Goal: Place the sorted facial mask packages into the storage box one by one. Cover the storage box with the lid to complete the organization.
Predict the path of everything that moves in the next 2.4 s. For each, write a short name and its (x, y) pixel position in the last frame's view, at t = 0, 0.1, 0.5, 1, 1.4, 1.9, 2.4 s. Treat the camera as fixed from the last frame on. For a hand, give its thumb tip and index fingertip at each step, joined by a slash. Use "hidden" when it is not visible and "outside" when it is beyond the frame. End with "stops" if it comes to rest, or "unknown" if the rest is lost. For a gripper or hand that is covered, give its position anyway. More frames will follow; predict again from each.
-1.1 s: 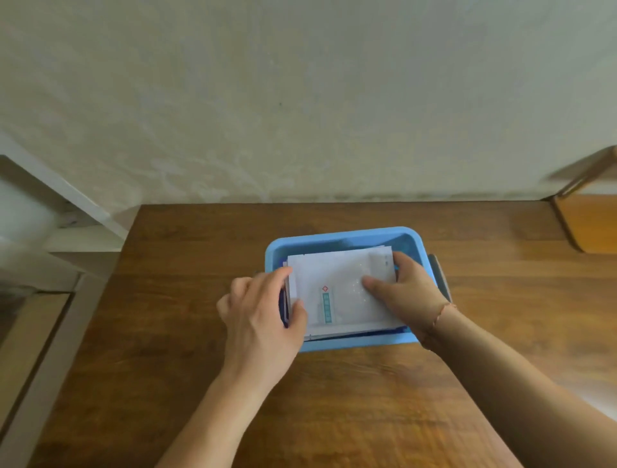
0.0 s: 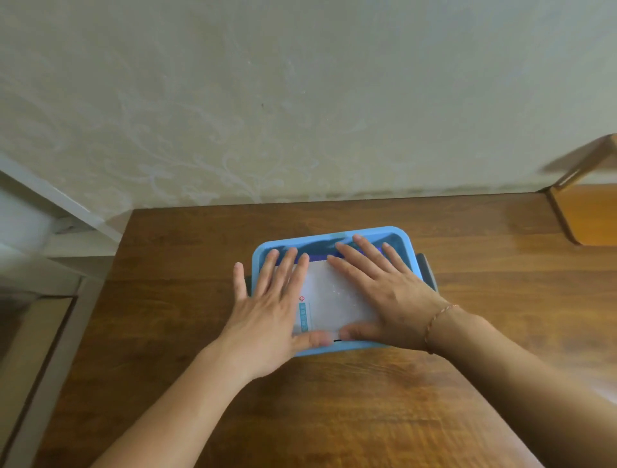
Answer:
white storage box lid with gray handle: hidden hidden outside outside outside outside (332, 299)
left hand: (334, 327)/(303, 247) (343, 323)/(304, 241) outside outside outside (439, 182)/(417, 212) (268, 320)/(247, 296)
right hand: (337, 332)/(329, 253) (352, 328)/(350, 251) outside outside outside outside (399, 303)/(421, 259)

